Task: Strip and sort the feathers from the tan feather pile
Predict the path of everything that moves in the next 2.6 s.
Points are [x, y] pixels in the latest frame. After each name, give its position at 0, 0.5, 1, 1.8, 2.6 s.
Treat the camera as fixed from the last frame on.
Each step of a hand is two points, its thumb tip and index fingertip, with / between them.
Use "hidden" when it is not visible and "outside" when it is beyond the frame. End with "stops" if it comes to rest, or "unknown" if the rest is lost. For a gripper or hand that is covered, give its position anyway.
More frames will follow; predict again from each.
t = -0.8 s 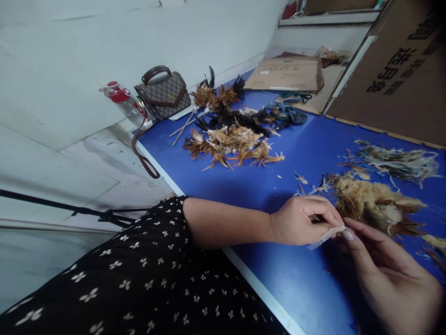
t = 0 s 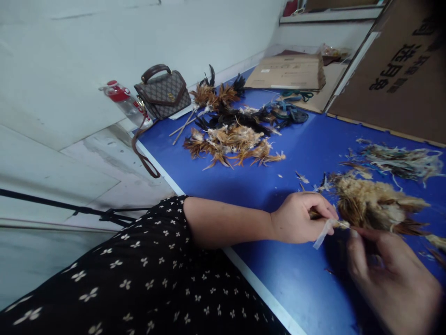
small brown feather tuft on a pale strip: [329, 222] [326, 229] [326, 229] [348, 219] [347, 217]
left hand: [355, 247]/[324, 221] [364, 257]/[333, 233] [362, 252]/[334, 225] [363, 247]/[335, 230] [365, 230]/[334, 229]

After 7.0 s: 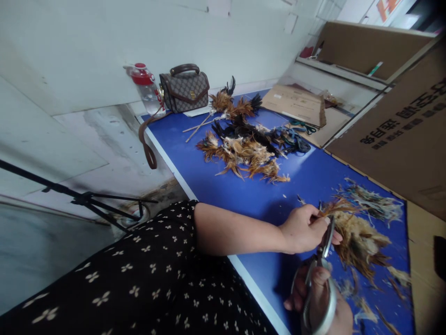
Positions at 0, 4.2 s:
left hand: [342, 219]/[325, 220] [335, 264]/[334, 259]
right hand: [314, 268]/[300, 272] [345, 254]/[349, 248]

